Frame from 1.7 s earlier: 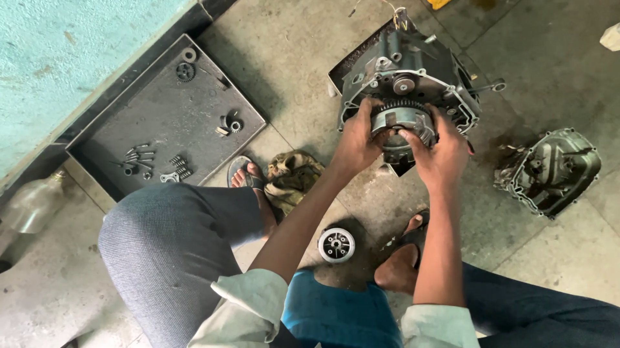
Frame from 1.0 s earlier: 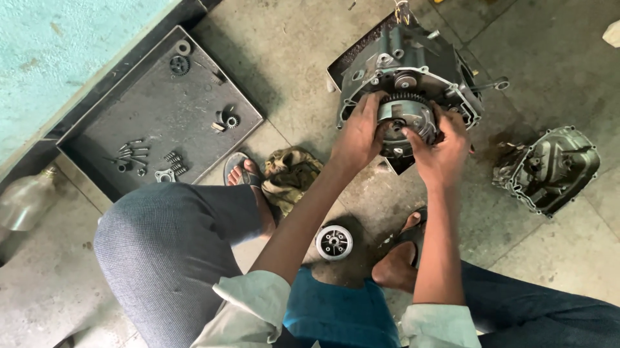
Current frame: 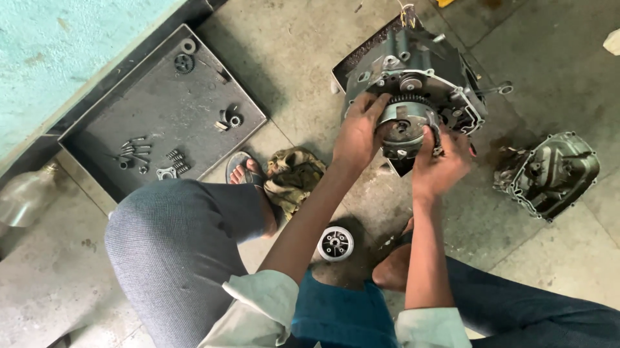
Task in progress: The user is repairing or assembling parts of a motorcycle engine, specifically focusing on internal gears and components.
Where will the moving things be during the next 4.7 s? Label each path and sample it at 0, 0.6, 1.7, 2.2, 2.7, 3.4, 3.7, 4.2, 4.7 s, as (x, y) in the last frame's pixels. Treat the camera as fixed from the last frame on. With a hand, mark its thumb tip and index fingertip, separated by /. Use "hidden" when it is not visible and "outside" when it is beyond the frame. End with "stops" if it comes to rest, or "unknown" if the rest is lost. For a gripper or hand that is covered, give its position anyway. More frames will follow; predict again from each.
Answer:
clutch basket with ring gear: (406, 122) (403, 113) (412, 109) stops
left hand: (390, 125)/(386, 94) (384, 118)/(372, 97) (394, 135)/(398, 125) (397, 135)/(400, 127) (395, 134)/(397, 126) (390, 137)/(392, 122) (389, 136)/(391, 126) stops
right hand: (426, 126)/(438, 121) (421, 109)/(437, 95) (410, 138)/(416, 127) (416, 133)/(420, 124) (416, 132)/(417, 123) (418, 121)/(420, 117) (415, 129)/(420, 119) (410, 131)/(414, 119) (411, 133)/(414, 127)

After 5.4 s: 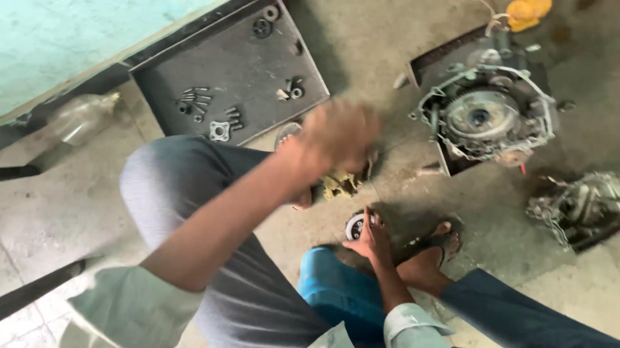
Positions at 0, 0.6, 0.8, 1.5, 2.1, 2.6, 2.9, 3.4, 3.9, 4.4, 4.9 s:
silver clutch hub with plates: (359, 227) (361, 234) (357, 235) (425, 210) (519, 178) (513, 167) (515, 166) (511, 161) (501, 155) (504, 151) (506, 151)
left hand: (365, 149)/(364, 131) (357, 240)/(351, 217) (358, 237)/(352, 213) (407, 207)/(407, 193) (477, 174)/(473, 133) (477, 165)/(472, 131) (475, 156)/(472, 125) (471, 154)/(469, 127) (467, 152)/(463, 128) (470, 150)/(461, 127) (473, 153)/(451, 128)
right hand: (345, 238)/(367, 204) (364, 238)/(371, 235) (364, 237)/(367, 231) (437, 216)/(441, 203) (515, 177)/(532, 158) (513, 169)/(530, 154) (511, 166)/(529, 154) (512, 162)/(530, 156) (500, 164)/(516, 163) (503, 159)/(517, 156) (508, 154)/(527, 148)

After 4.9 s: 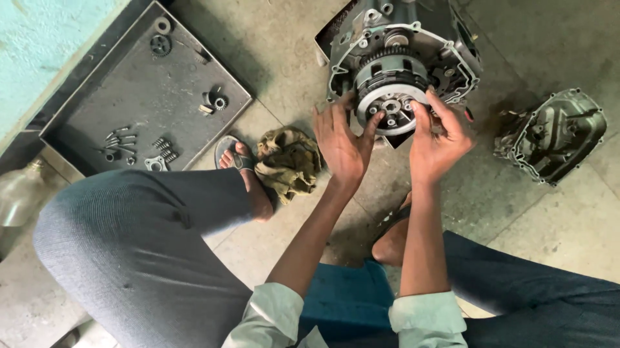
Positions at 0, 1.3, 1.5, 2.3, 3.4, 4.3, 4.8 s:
left hand: (383, 113)/(353, 93) (384, 119)/(358, 80) (384, 120)/(359, 82) (380, 120)/(361, 93) (380, 110)/(352, 94) (384, 112)/(363, 91) (382, 116)/(363, 90)
right hand: (418, 103)/(434, 92) (412, 116)/(434, 106) (411, 123)/(425, 121) (413, 122)/(425, 118) (417, 104)/(432, 105) (396, 90)/(398, 69) (390, 92)/(383, 75)

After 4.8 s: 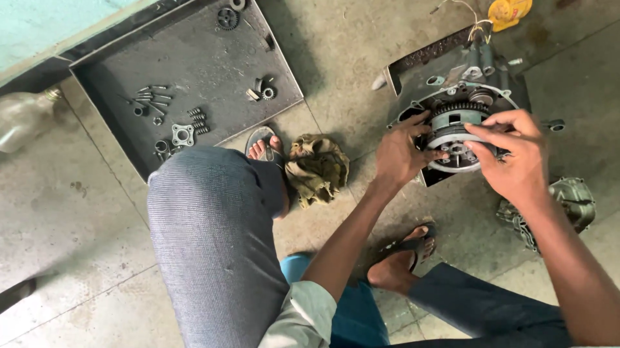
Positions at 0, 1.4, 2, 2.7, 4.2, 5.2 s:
left hand: (444, 159)/(430, 129) (444, 165)/(432, 137) (451, 164)/(439, 139) (459, 152)/(440, 130) (446, 153)/(430, 130) (457, 153)/(438, 129)
right hand: (469, 144)/(471, 128) (456, 140)/(454, 132) (476, 140)/(463, 135) (488, 138)/(486, 122) (486, 157)/(501, 146) (506, 151)/(521, 140)

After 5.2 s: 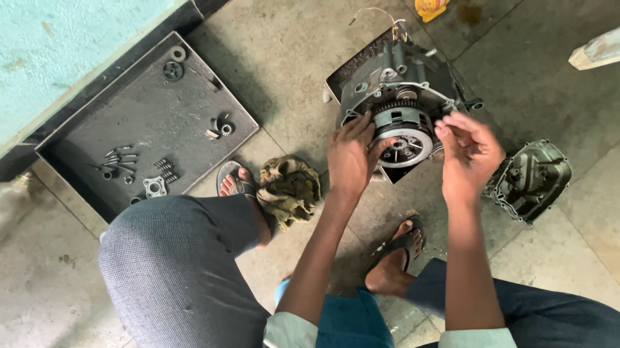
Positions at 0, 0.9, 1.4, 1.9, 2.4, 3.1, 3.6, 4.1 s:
left hand: (395, 144)/(374, 124) (395, 139)/(372, 123) (394, 139)/(371, 121) (384, 140)/(371, 122) (386, 139)/(368, 120) (385, 140)/(366, 121) (376, 144)/(368, 125) (380, 140)/(363, 119)
right hand: (440, 131)/(449, 118) (434, 138)/(432, 122) (429, 150)/(434, 141) (431, 139)/(434, 128) (430, 136)/(430, 127) (412, 160)/(419, 155) (419, 156)/(427, 150) (419, 153)/(427, 148)

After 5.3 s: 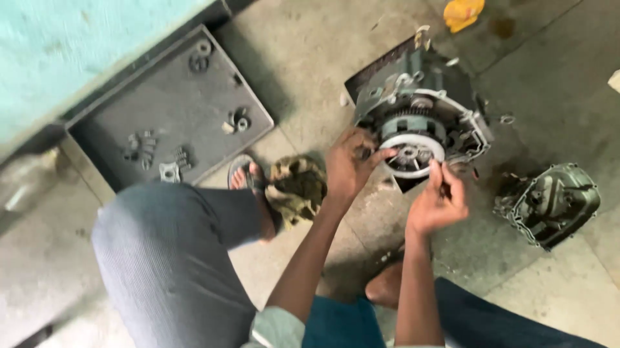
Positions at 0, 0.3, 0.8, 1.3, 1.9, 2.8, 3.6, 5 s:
left hand: (392, 154)/(369, 147) (396, 149)/(374, 122) (395, 152)/(381, 119) (393, 155)/(379, 125) (398, 164)/(381, 129) (379, 157)/(381, 156) (389, 149)/(383, 146) (391, 156)/(386, 134)
right hand: (434, 166)/(441, 164) (448, 183)/(466, 180) (494, 159)/(538, 152) (399, 157)/(449, 136) (393, 181)/(428, 138) (433, 156)/(446, 155) (432, 150)/(444, 150) (435, 165)/(450, 160)

